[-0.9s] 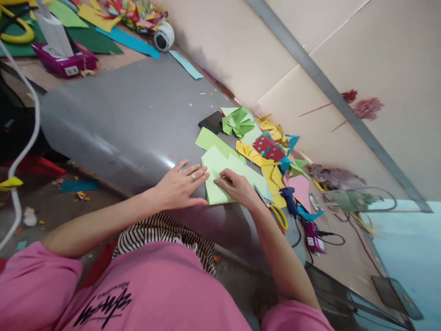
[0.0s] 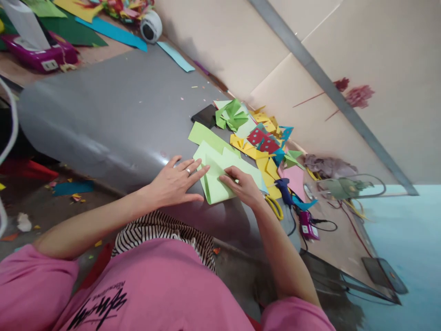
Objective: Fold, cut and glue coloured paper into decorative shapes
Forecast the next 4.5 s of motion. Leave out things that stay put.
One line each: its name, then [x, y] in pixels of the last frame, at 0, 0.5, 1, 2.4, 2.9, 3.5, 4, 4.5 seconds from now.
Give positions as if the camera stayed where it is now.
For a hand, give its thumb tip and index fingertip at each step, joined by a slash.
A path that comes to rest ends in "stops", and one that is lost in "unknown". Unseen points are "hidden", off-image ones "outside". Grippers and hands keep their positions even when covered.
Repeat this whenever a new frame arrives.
large light green paper sheet: [214, 171] [210, 169] [207, 165] [307, 123] [210, 196] [218, 176] [219, 172] [218, 171]
left hand: [202, 196]/[207, 167] [204, 205]/[210, 180] [185, 183]/[185, 155] [239, 125]/[231, 126] [183, 186]/[188, 185] [193, 171]/[179, 175] [194, 165]/[180, 169] [194, 166]/[181, 170]
right hand: [220, 176]/[224, 179] [230, 203]/[223, 202] [226, 211]/[217, 193] [335, 162]/[368, 137] [233, 207]/[227, 203] [234, 189]/[241, 201] [238, 185]/[246, 199] [237, 186]/[241, 197]

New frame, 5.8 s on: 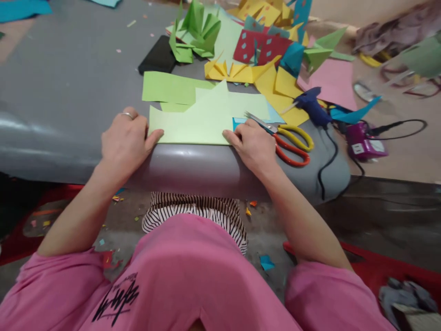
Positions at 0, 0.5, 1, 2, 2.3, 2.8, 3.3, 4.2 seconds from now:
large light green paper sheet: [196, 122] [204, 122] [203, 124] [195, 123] [195, 119] [196, 118] [199, 120] [176, 116]
left hand: [161, 131]/[149, 135] [168, 138]/[195, 140] [170, 140]/[201, 144] [140, 121]/[161, 118] [197, 179]/[196, 145] [194, 188]/[190, 141] [194, 179]/[193, 137] [184, 173]/[177, 133]
right hand: [224, 130]/[234, 142] [225, 130]/[232, 140] [230, 129]/[234, 139] [204, 153]/[200, 143] [205, 153]/[201, 142] [206, 151]/[201, 142] [203, 150]/[198, 144] [222, 159]/[232, 143]

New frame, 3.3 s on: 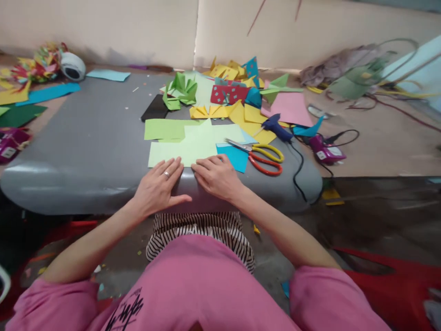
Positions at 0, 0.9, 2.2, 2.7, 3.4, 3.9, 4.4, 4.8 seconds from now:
large light green paper sheet: [187, 150] [169, 149] [183, 159] [187, 157] [183, 157] [177, 150] [203, 150] [217, 129]
left hand: [188, 197]/[184, 163] [180, 193]/[172, 161] [160, 189]/[153, 168] [148, 167]/[152, 166] [123, 111]/[127, 127] [140, 102]/[148, 117] [181, 113]/[179, 119] [130, 90]/[133, 104]
right hand: [193, 172]/[189, 167] [210, 177]/[217, 163] [190, 190]/[193, 169] [206, 165]/[199, 164] [202, 126]/[209, 132] [177, 125]/[173, 112] [182, 115]/[190, 126] [217, 88]/[225, 107]

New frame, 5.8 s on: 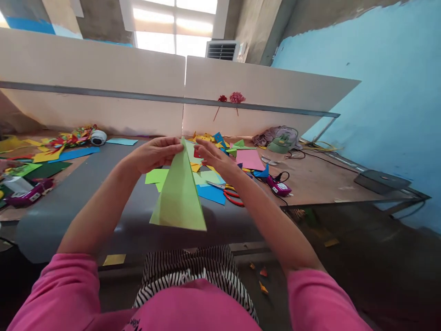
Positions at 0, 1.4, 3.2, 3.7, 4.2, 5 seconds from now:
large light green paper sheet: [179, 195] [163, 185] hidden [154, 191] [170, 191] [162, 193]
scissors with red and yellow handles: [229, 193] [229, 193] hidden [191, 187] [220, 244] [208, 238]
left hand: [186, 146]/[179, 149] [173, 206]/[170, 207] unknown
right hand: [198, 149]/[192, 144] [188, 200]/[186, 199] unknown

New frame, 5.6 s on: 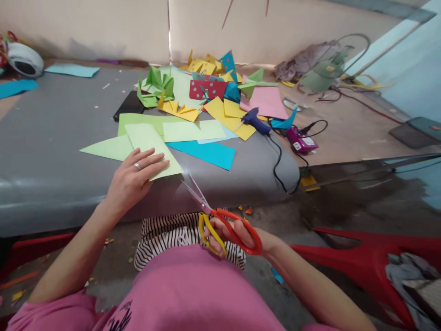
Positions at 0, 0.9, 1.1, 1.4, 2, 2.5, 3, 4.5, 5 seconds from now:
large light green paper sheet: [136, 147] [145, 152] [149, 158] [150, 154] [151, 160] [144, 157] stops
scissors with red and yellow handles: [217, 221] [212, 215] [212, 216] [211, 216] [209, 217] [204, 214] [205, 216] [217, 224] [226, 225]
left hand: [151, 169]/[169, 165] [182, 170]/[171, 146] [183, 167]/[172, 147] [189, 159]/[176, 137] [188, 167]/[171, 139] [183, 173]/[166, 142] [184, 174]/[166, 142] [179, 179]/[170, 144] [179, 186]/[172, 146]
right hand: [235, 218]/[210, 239] [236, 203]/[201, 230] [233, 203]/[200, 232] [230, 200]/[199, 228] [229, 203]/[195, 227] [229, 209]/[187, 227] [233, 207]/[193, 230] [244, 212]/[205, 244] [254, 215]/[214, 245]

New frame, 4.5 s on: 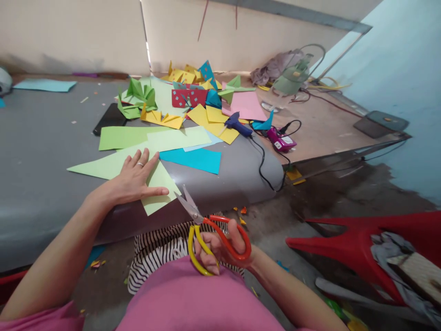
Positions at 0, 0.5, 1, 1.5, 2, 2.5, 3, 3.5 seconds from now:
large light green paper sheet: [130, 169] [129, 171] [129, 171] [130, 173] [131, 178] [126, 184] [125, 184] [132, 195]
scissors with red and yellow handles: [209, 232] [217, 232] [217, 233] [207, 230] [198, 224] [196, 226] [192, 222] [194, 223]
left hand: [167, 189]/[155, 154] [167, 197]/[157, 156] [168, 198]/[158, 156] [167, 201]/[157, 157] [173, 196]/[158, 164] [166, 188]/[151, 166] [163, 186]/[148, 162] [167, 198]/[153, 170]
right hand: [234, 216]/[198, 255] [243, 217]/[208, 255] [244, 220]/[208, 258] [231, 212]/[198, 251] [223, 204]/[188, 243] [218, 205]/[181, 245] [213, 200]/[182, 244] [213, 199]/[180, 243]

